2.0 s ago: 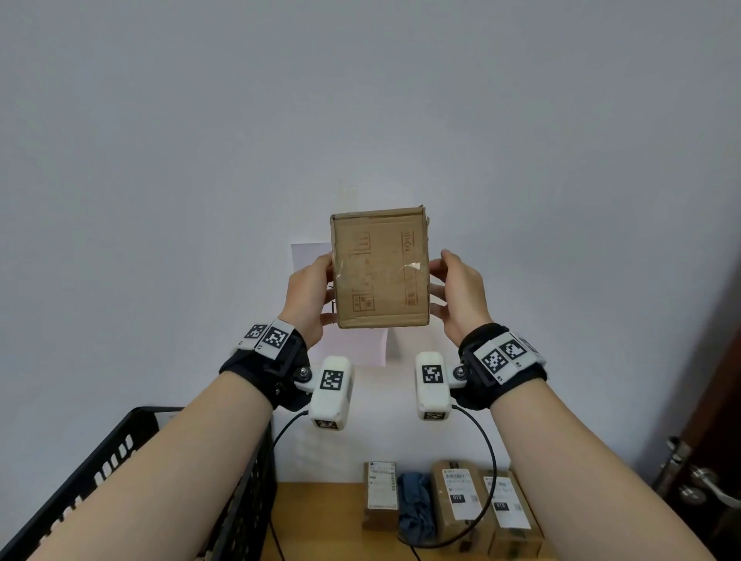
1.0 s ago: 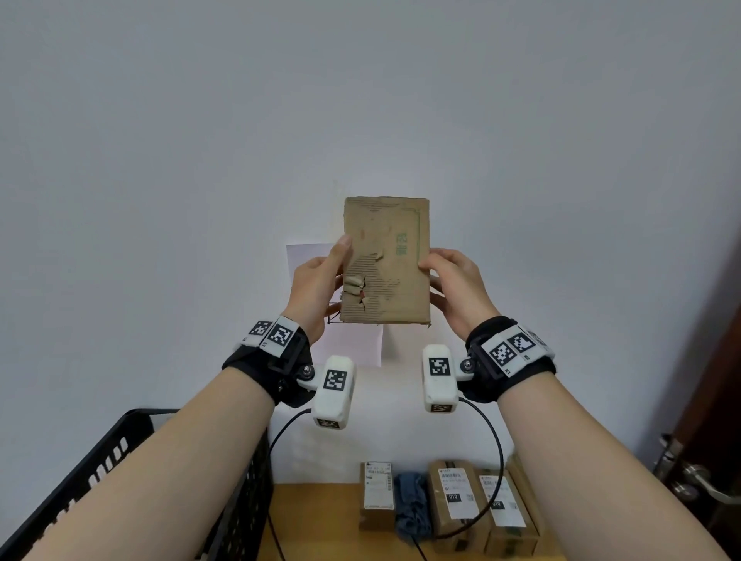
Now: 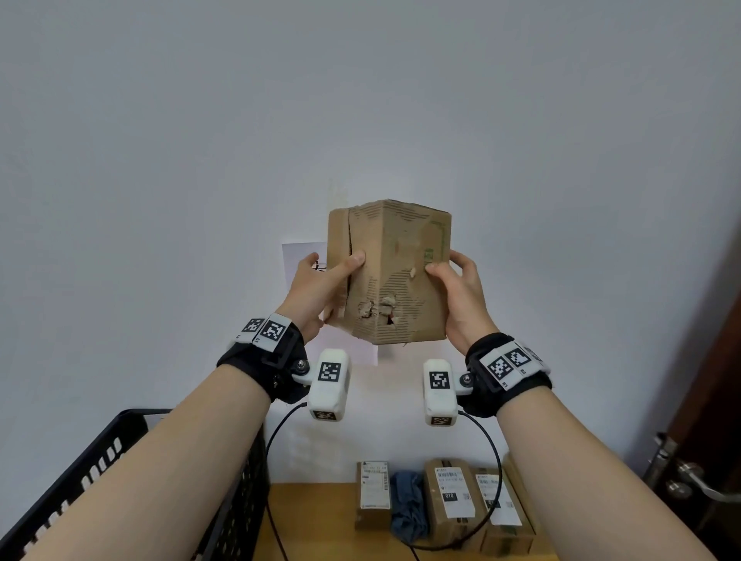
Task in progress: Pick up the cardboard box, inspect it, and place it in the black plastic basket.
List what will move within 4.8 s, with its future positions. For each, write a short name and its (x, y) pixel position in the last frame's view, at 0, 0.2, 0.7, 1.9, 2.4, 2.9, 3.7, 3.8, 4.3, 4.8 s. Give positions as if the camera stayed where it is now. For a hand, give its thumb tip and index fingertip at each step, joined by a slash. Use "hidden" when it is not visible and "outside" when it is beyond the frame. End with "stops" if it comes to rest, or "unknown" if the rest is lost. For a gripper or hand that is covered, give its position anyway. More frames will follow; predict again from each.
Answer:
damaged cardboard box with 4977 label: (388, 271) (382, 267) (381, 283) (400, 267) (403, 265) (401, 267) (398, 274) (406, 270) stops
left hand: (360, 254)/(323, 257) (359, 255)/(329, 258) (344, 257)/(333, 261) (371, 240)/(360, 243) (370, 251)/(360, 252) (364, 249)/(361, 253) (373, 262)/(359, 250) (371, 257)/(361, 245) (368, 254)/(360, 240) (363, 240)/(357, 252)
right hand: (428, 266)/(443, 255) (431, 263)/(447, 259) (433, 282)/(420, 267) (433, 273)/(443, 262) (449, 263)/(434, 255) (448, 252)/(438, 251) (458, 254)/(449, 251) (464, 259)/(444, 248) (463, 254)/(449, 246) (453, 250)/(466, 246)

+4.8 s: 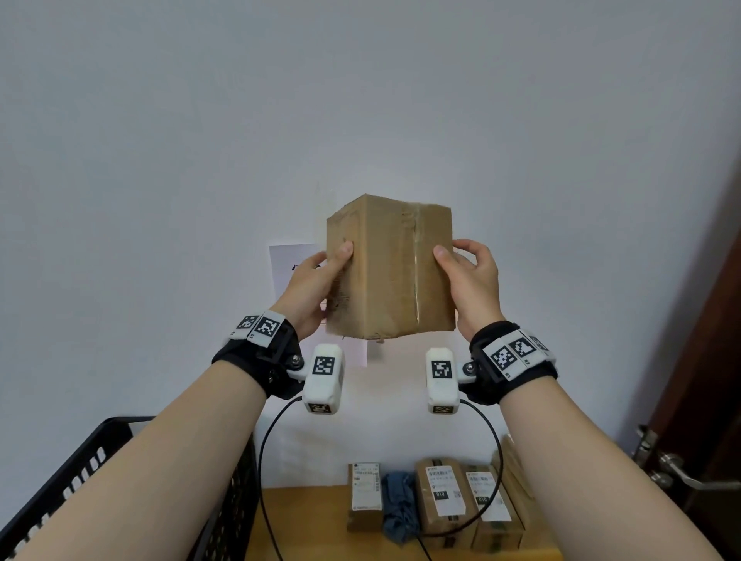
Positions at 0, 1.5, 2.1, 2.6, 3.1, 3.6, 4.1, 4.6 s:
damaged cardboard box with 4977 label: (389, 267) (344, 550) outside outside outside outside outside outside
left hand: (350, 241)/(344, 253) (325, 537)/(317, 526) outside outside outside outside outside outside
right hand: (438, 250)/(451, 246) (365, 506)/(371, 524) outside/(365, 550) outside outside outside/(370, 558) (373, 552)/outside outside

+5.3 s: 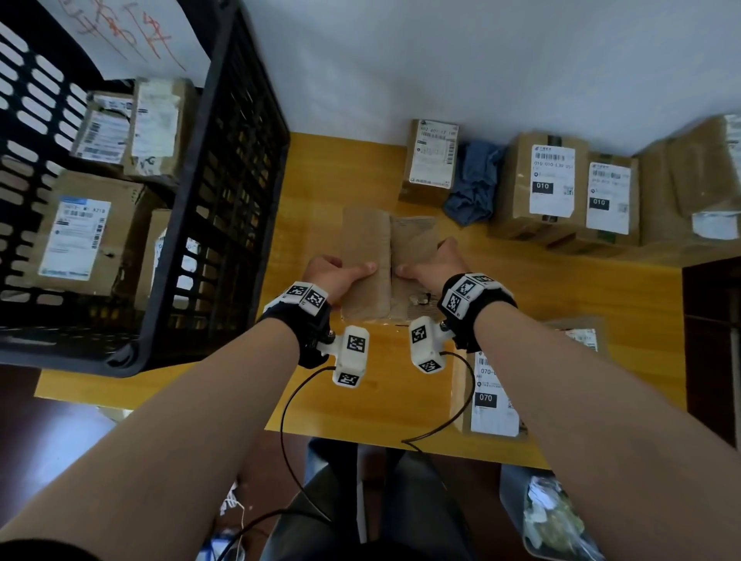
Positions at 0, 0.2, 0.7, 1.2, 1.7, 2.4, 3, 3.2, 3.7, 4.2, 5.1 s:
damaged cardboard box with 4977 label: (389, 264) (388, 266) (390, 258) (377, 249) (382, 251) (377, 249) (403, 259) (401, 259) (398, 258) (399, 257) (388, 266)
left hand: (376, 264)/(340, 265) (376, 263)/(340, 263) (353, 240)/(344, 263) (359, 245)/(323, 235) (371, 254)/(343, 249) (359, 241)/(337, 239) (372, 255)/(356, 251) (368, 260)/(351, 253) (365, 266)/(353, 259) (366, 266)/(355, 253) (335, 244)/(337, 252)
right hand: (394, 267)/(432, 252) (395, 267)/(433, 253) (410, 261)/(429, 258) (419, 254)/(410, 251) (385, 252)/(416, 238) (388, 255)/(401, 253) (441, 234)/(447, 236) (415, 223)/(411, 239) (396, 247)/(399, 276) (424, 234)/(429, 218) (417, 219)/(440, 224)

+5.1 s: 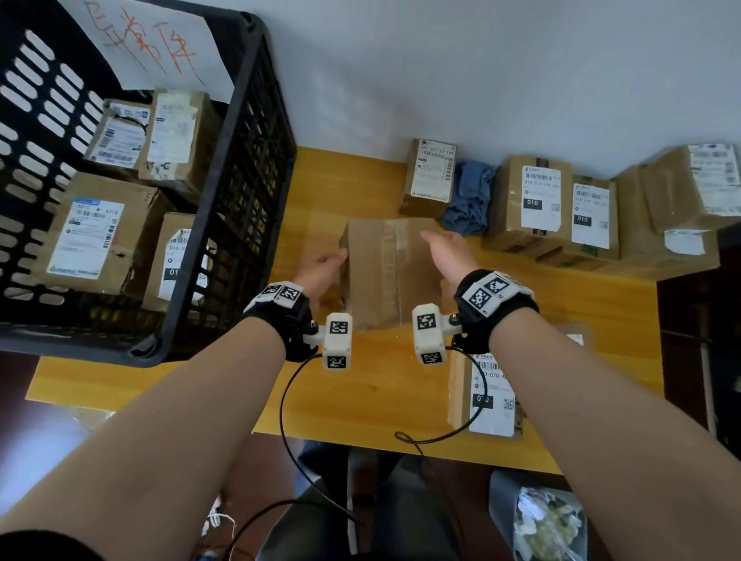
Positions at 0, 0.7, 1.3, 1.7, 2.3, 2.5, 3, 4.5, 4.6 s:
damaged cardboard box with 4977 label: (391, 272) (389, 245) (385, 227) (384, 222) (387, 227) (388, 227) (392, 229) (386, 272) (387, 273)
left hand: (342, 250)/(342, 259) (343, 225)/(351, 211) (356, 220)/(345, 217) (357, 218)/(343, 213) (357, 218)/(346, 218) (357, 218)/(346, 218) (360, 228)/(356, 216) (362, 277)/(350, 271) (362, 277)/(350, 270)
right hand: (420, 228)/(439, 234) (451, 194)/(439, 211) (392, 179)/(399, 229) (373, 200)/(392, 235) (387, 208)/(393, 233) (417, 181)/(403, 186) (437, 186)/(436, 201) (377, 260)/(378, 277) (381, 262)/(377, 269)

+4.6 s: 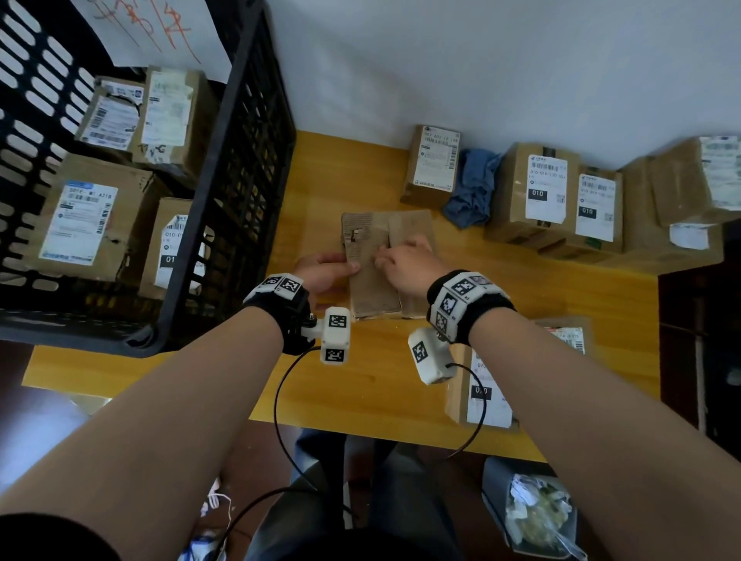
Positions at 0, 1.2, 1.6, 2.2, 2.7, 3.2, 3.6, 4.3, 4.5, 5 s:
damaged cardboard box with 4977 label: (388, 264) (380, 243) (378, 241) (389, 242) (390, 247) (388, 239) (388, 240) outside hidden hidden
left hand: (362, 267)/(351, 260) (352, 225)/(336, 222) (350, 226)/(335, 220) (325, 214)/(335, 226) (354, 259)/(342, 253) (355, 251)/(346, 244) (350, 253)/(341, 230) outside unknown
right hand: (382, 252)/(378, 259) (385, 209)/(393, 237) (375, 215)/(389, 241) (452, 192)/(434, 218) (392, 225)/(393, 259) (389, 232)/(391, 221) (433, 204)/(428, 226) outside unknown

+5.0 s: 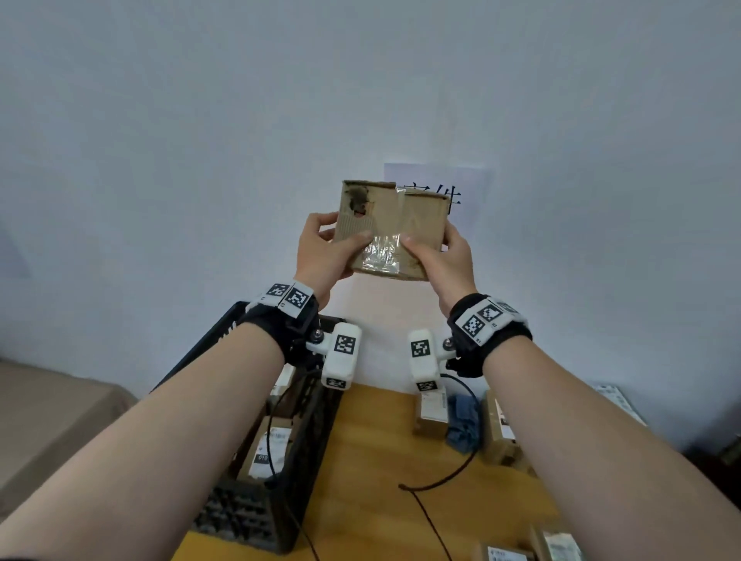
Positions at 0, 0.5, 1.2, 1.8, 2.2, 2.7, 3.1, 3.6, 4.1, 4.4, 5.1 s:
damaged cardboard box with 4977 label: (391, 229) (398, 256) (418, 248) (340, 249) (264, 273) (243, 319) (277, 332) (303, 352) (297, 350) (297, 351) (294, 372)
left hand: (370, 235)/(344, 221) (394, 264)/(357, 262) (382, 258)/(385, 255) (300, 239)/(315, 258) (229, 262)/(247, 289) (203, 326)/(212, 344) (240, 343)/(256, 362) (273, 367)/(284, 395) (258, 363)/(268, 387) stops
right hand: (403, 235)/(417, 220) (406, 255)/(419, 242) (459, 232)/(459, 234) (364, 261)/(390, 228) (283, 275)/(292, 256) (261, 313)/(285, 312) (273, 304)/(303, 286) (277, 333)/(303, 306) (274, 344)/(300, 318) (273, 343)/(293, 316) (287, 353)/(295, 361)

